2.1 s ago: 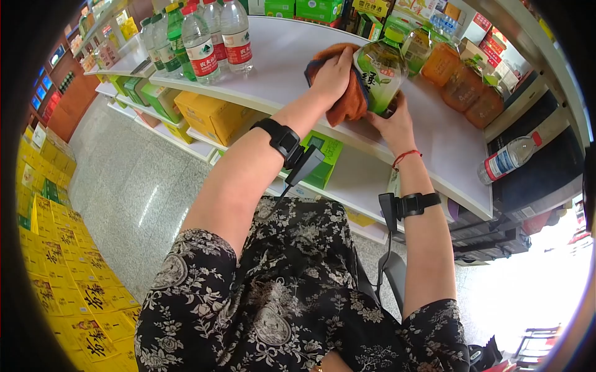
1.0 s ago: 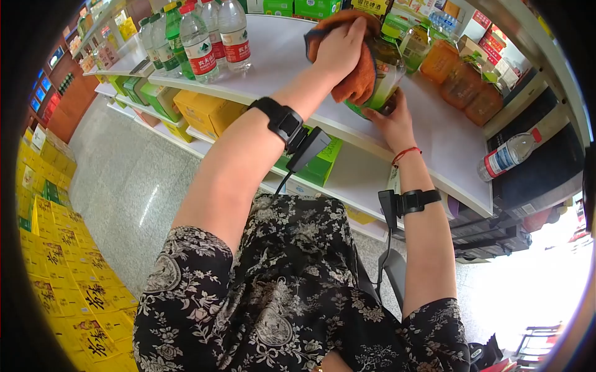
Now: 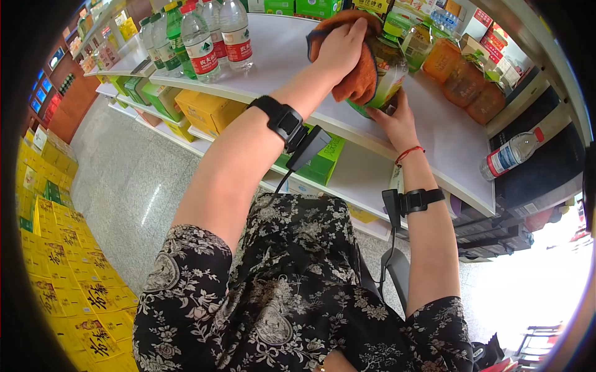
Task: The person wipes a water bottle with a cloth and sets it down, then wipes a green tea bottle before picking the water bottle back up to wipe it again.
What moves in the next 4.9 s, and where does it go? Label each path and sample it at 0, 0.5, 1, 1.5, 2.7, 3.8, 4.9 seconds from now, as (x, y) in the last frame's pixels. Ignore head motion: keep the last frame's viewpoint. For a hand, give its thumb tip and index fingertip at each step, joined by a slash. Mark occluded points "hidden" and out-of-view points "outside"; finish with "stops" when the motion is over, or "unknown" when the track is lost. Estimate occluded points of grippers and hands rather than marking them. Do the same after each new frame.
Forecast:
large green tea bottle: (386, 73) (377, 69) (386, 72) (377, 69) (376, 72) (368, 67) (375, 67)
orange cloth: (352, 63) (339, 88) (353, 49) (336, 95) (437, 73) (400, 73) (392, 109)
left hand: (362, 25)/(366, 30) (346, 63)/(345, 57) (376, 21)/(373, 26) (341, 77)/(343, 70) (355, 63)/(338, 52) (374, 102)/(350, 60) (364, 92)/(350, 65)
right hand: (368, 109)/(394, 83) (366, 110)/(394, 85) (365, 109)/(390, 87) (366, 109)/(393, 88) (453, 73)/(473, 61) (408, 64)/(406, 57) (403, 95)/(394, 93)

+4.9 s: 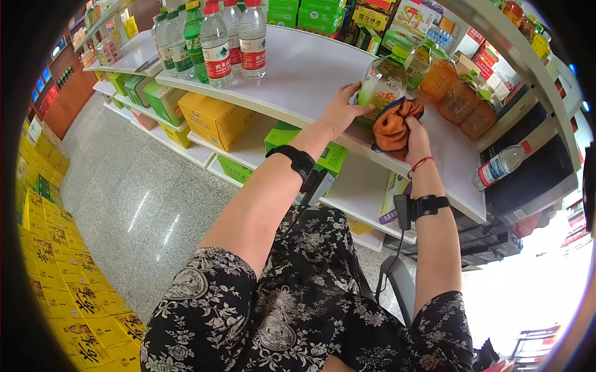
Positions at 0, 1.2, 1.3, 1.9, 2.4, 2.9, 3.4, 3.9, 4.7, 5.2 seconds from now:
orange cloth: (396, 125) (407, 95) (410, 86) (397, 114) (402, 100) (406, 96) (394, 120) (408, 78) (411, 88) (391, 121)
left hand: (373, 108)/(360, 82) (380, 120)/(359, 84) (382, 121)/(359, 84) (369, 115)/(355, 85) (376, 117)/(357, 80) (369, 111)/(354, 82) (374, 115)/(357, 78) stops
right hand: (407, 112)/(398, 110) (423, 85)/(414, 81) (426, 74)/(417, 72) (409, 102)/(404, 101) (414, 91)/(407, 88) (421, 87)/(413, 84) (407, 107)/(402, 104) (425, 70)/(414, 66) (422, 78)/(412, 73) (403, 111)/(394, 111)

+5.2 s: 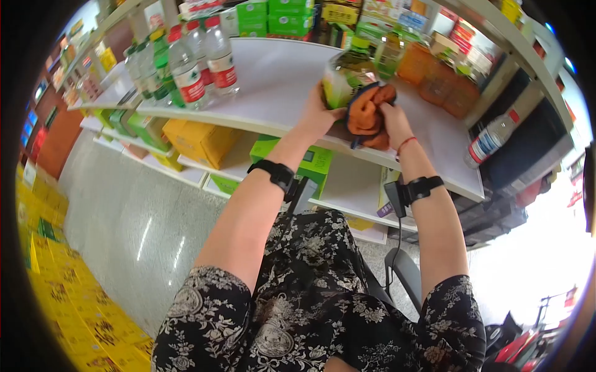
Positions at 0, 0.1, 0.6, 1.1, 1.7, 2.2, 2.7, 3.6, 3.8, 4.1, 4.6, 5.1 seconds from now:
large green tea bottle: (349, 76) (348, 77) (350, 80) (362, 85) (450, 95) (461, 101) (465, 106) stops
orange cloth: (369, 114) (371, 112) (386, 120) (425, 137) (433, 147) (435, 148) (436, 149) (435, 145) (435, 144) (437, 144) (441, 140) (452, 138)
red-capped water bottle: (220, 58) (220, 58) (220, 58) (220, 58) (220, 58) (220, 58) (220, 58) (218, 54) (219, 54) (221, 51) (228, 44) (226, 49)
left hand: (348, 113)/(330, 81) (350, 114)/(332, 84) (353, 108)/(336, 85) (371, 99)/(351, 80) (453, 106)/(446, 90) (462, 113)/(450, 92) (463, 115)/(453, 95) (239, 56)/(200, 49) (239, 59)/(202, 58) (240, 66)/(207, 62) (226, 69)/(206, 69) (218, 74)/(202, 70)
right hand: (379, 102)/(371, 103) (381, 96)/(375, 97) (394, 115)/(394, 110) (435, 134)/(436, 125) (445, 147)/(442, 134) (445, 149)/(441, 138) (446, 149)/(443, 139) (448, 145)/(445, 142) (450, 144)/(447, 142) (450, 146)/(448, 143) (456, 142)/(448, 140) (459, 138)/(454, 137)

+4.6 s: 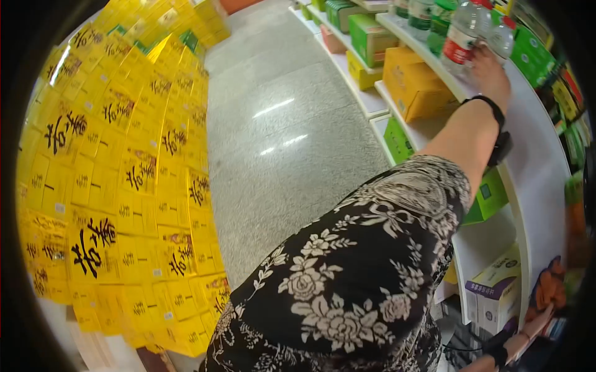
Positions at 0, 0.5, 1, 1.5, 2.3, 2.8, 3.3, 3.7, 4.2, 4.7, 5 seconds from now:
orange cloth: (548, 290) (551, 297) (547, 297) (554, 276) (549, 184) (577, 169) (545, 194) (575, 177) (546, 191) (555, 181) (539, 196)
red-capped water bottle: (499, 45) (497, 48) (498, 45) (555, 130) (559, 148) (551, 159) (558, 151) (550, 160) (561, 151) (564, 148) (563, 158)
left hand: (490, 64)/(476, 46) (485, 61)/(475, 44) (502, 70)/(482, 46) (548, 156)/(546, 123) (549, 176)/(554, 147) (544, 177)/(552, 149) (538, 174)/(545, 150) (542, 182)/(546, 156) (544, 176)/(550, 163) (543, 179)/(548, 162) (546, 173)/(549, 155)
right hand: (552, 303)/(550, 295) (553, 303)/(552, 298) (550, 308)/(550, 300) (563, 282)/(566, 273) (560, 186)/(557, 177) unknown

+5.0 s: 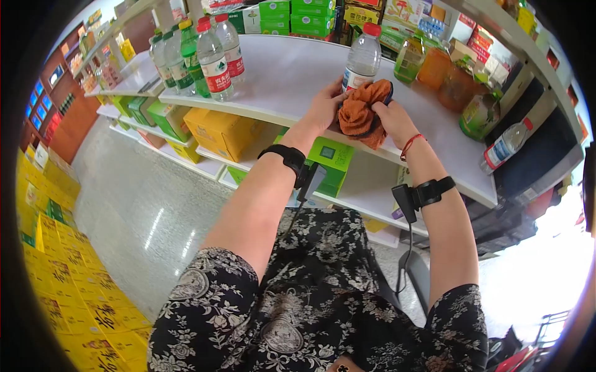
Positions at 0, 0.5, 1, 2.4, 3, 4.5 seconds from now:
orange cloth: (363, 112) (374, 87) (380, 81) (369, 114) (372, 94) (376, 72)
left hand: (350, 92)/(346, 77) (351, 95)/(348, 77) (357, 95)/(348, 80) (355, 100)/(351, 79) stops
right hand: (375, 102)/(377, 109) (382, 74)/(384, 77) (389, 72)/(392, 78) (378, 100)/(377, 101) (383, 83)/(385, 77) (388, 64)/(388, 59)

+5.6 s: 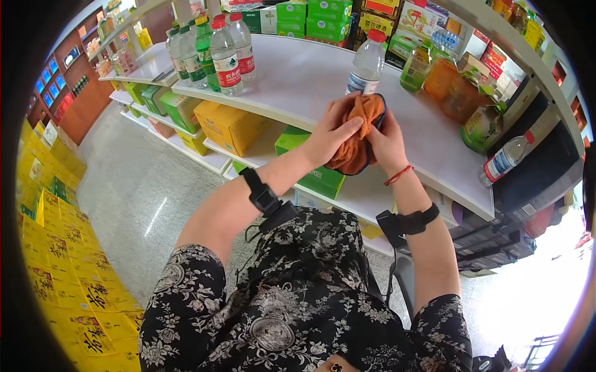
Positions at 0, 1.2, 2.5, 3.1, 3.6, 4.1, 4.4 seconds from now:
orange cloth: (356, 133) (342, 101) (350, 57) (336, 100) (348, 68) (336, 91) (346, 61)
left hand: (358, 120)/(354, 94) (352, 95)/(340, 75) (359, 36)/(357, 27) (343, 76)/(345, 75) (359, 47)/(358, 42) (346, 65)/(347, 63) (355, 39)/(355, 36)
right hand: (360, 122)/(366, 102) (356, 110)/(372, 91) (353, 111)/(366, 90) (353, 111)/(372, 94) (352, 112)/(366, 92) (349, 113)/(369, 96) (350, 112)/(361, 97)

